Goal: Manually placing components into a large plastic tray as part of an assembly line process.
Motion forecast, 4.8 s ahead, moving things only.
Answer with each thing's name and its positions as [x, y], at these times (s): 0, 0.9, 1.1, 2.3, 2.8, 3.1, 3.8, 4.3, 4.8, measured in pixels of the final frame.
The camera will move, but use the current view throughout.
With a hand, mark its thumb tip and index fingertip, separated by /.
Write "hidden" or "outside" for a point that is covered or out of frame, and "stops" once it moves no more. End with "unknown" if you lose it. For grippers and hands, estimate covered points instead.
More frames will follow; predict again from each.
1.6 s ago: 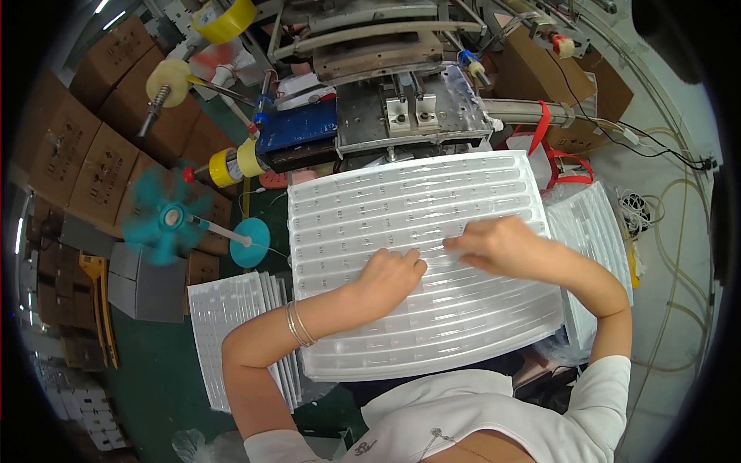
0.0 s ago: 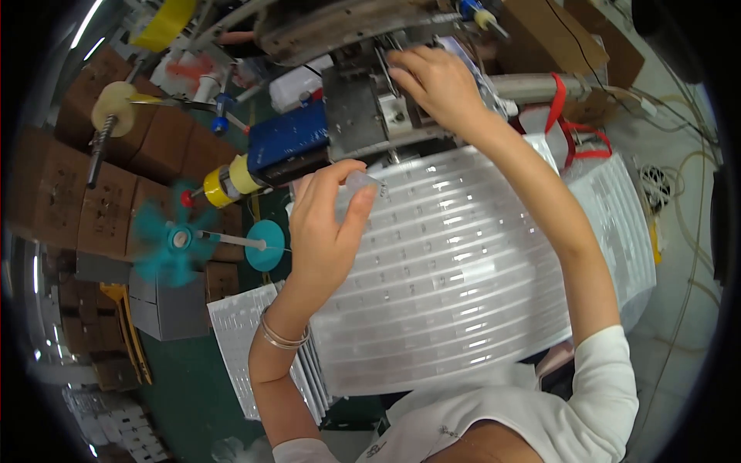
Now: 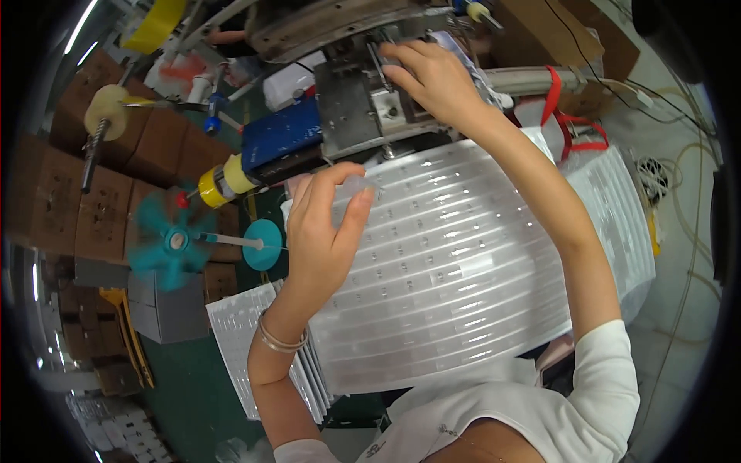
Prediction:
small clear plastic cap: [358, 188] [445, 283] [452, 278] hidden hidden hidden hidden hidden hidden
small clear plastic cap: [391, 53] hidden hidden [386, 176] [454, 262] hidden hidden hidden hidden
small clear plastic cap: hidden hidden hidden hidden hidden [446, 125] [408, 64] [386, 67] [366, 71]
small clear plastic cap: hidden hidden hidden hidden hidden hidden hidden [502, 254] [517, 175]
left hand: [371, 202]/[363, 177] [428, 294]/[442, 272] [426, 284]/[437, 271] [393, 188]/[380, 167] [451, 275]/[450, 256] [461, 273]/[467, 265] [445, 256]/[458, 242] [454, 269]/[462, 248] [470, 267]/[476, 252]
right hand: [397, 74]/[393, 55] [501, 264]/[486, 262] [507, 257]/[494, 253] [399, 84]/[399, 75] [437, 198]/[417, 188] [450, 140]/[446, 120] [423, 95]/[421, 65] [520, 258]/[508, 251] [522, 180]/[523, 172]

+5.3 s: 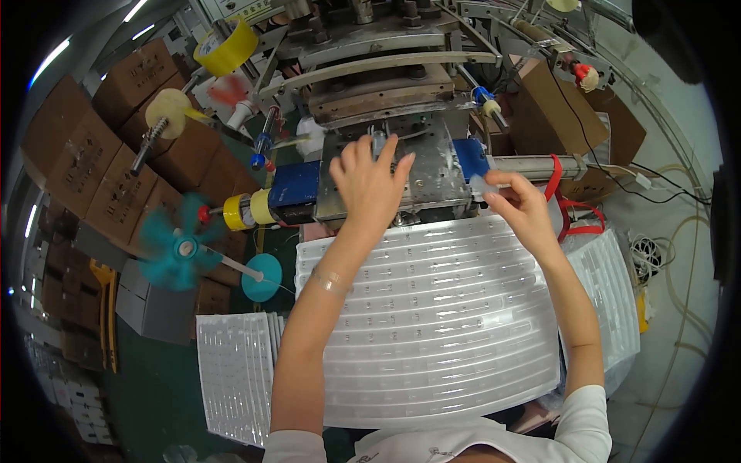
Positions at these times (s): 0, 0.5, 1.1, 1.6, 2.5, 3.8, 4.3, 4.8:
small clear plastic cap: [377, 142] [382, 256] hidden hidden hidden hidden hidden hidden
small clear plastic cap: [482, 184] [419, 138] hidden hidden [402, 171] hidden hidden hidden
small clear plastic cap: hidden hidden [509, 279] [527, 268] [421, 141] hidden [374, 145] [395, 225]
small clear plastic cap: hidden hidden hidden hidden hidden [561, 257] [517, 220] [415, 137]
left hand: [403, 161]/[394, 139] [388, 263]/[385, 243] [364, 295]/[373, 290] [386, 298]/[394, 297] [403, 196]/[403, 175] [517, 318]/[530, 298] [394, 189]/[384, 165] [392, 234]/[396, 212]
right hand: [487, 199]/[485, 181] [418, 151]/[421, 137] [520, 286]/[508, 272] [525, 283]/[519, 267] [427, 158]/[427, 138] [562, 268]/[564, 249] [527, 236]/[519, 220] [412, 154]/[410, 139]

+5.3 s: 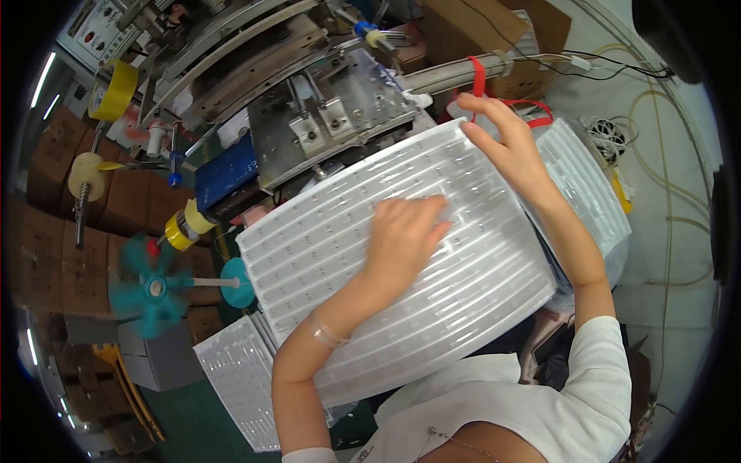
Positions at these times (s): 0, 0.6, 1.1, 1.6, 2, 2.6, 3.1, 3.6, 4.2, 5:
small clear plastic cap: hidden hidden hidden hidden [251, 290] [240, 344] [276, 298] hidden hidden hidden
small clear plastic cap: hidden hidden [331, 287] [336, 103] [317, 94] hidden hidden [270, 108] [256, 317] hidden
small clear plastic cap: hidden hidden hidden hidden hidden hidden [335, 222] [364, 116] [317, 105] hidden
left hand: [442, 228]/[436, 207] [430, 332]/[433, 307] [273, 254]/[262, 234] [313, 137]/[299, 117] [258, 293]/[247, 280] [223, 346]/[226, 337] [278, 297]/[275, 273] [297, 127]/[279, 114] [266, 327]/[251, 306] [320, 335]/[318, 321]
right hand: [460, 128]/[456, 103] [380, 246]/[360, 234] [337, 296]/[323, 286] [337, 109]/[327, 91] [319, 109]/[314, 84] [324, 350]/[301, 352] [330, 241]/[317, 224] [351, 131]/[347, 111] [322, 133]/[315, 103] [342, 271]/[321, 257]

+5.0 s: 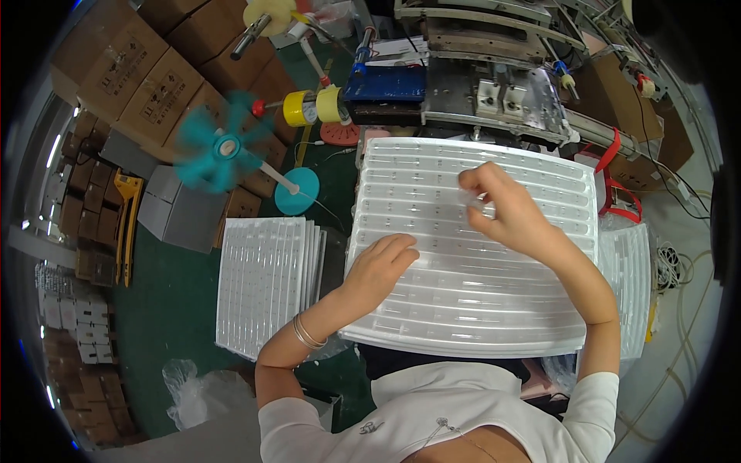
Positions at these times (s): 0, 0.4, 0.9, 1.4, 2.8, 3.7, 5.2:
small clear plastic cap: hidden hidden [491, 59] [422, 165] hidden hidden hidden
small clear plastic cap: [479, 205] [552, 172] [566, 104] [512, 67] [463, 61] [425, 194] hidden
small clear plastic cap: hidden hidden hidden hidden [527, 147] [508, 74] [475, 60]
left hand: [399, 265]/[408, 251] [391, 271]/[400, 259] [502, 109]/[503, 82] [429, 177]/[426, 154] [446, 154]/[450, 132] [435, 211]/[440, 182] [482, 149]/[484, 121]
right hand: [471, 217]/[465, 195] [545, 185]/[538, 172] [558, 123]/[557, 105] [511, 88]/[517, 67] [518, 166]/[520, 145] [514, 84]/[514, 69] [559, 149]/[561, 130]

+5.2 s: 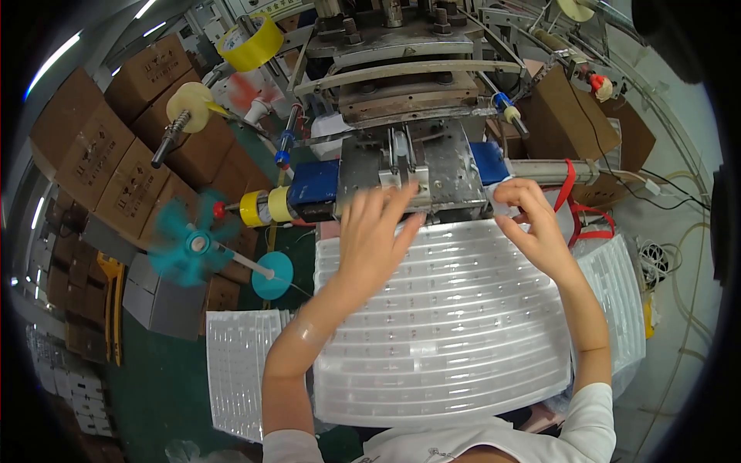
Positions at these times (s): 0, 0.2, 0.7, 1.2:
small clear plastic cap: [401, 145] [422, 140] [367, 266] [319, 300]
small clear plastic cap: [502, 204] [482, 163] [456, 148] hidden
left hand: [419, 236]/[417, 207] [437, 165]/[435, 140] [373, 280]/[370, 258] [301, 286]/[316, 287]
right hand: [500, 215]/[500, 195] [471, 174]/[472, 156] [455, 159]/[461, 133] [451, 346]/[444, 343]

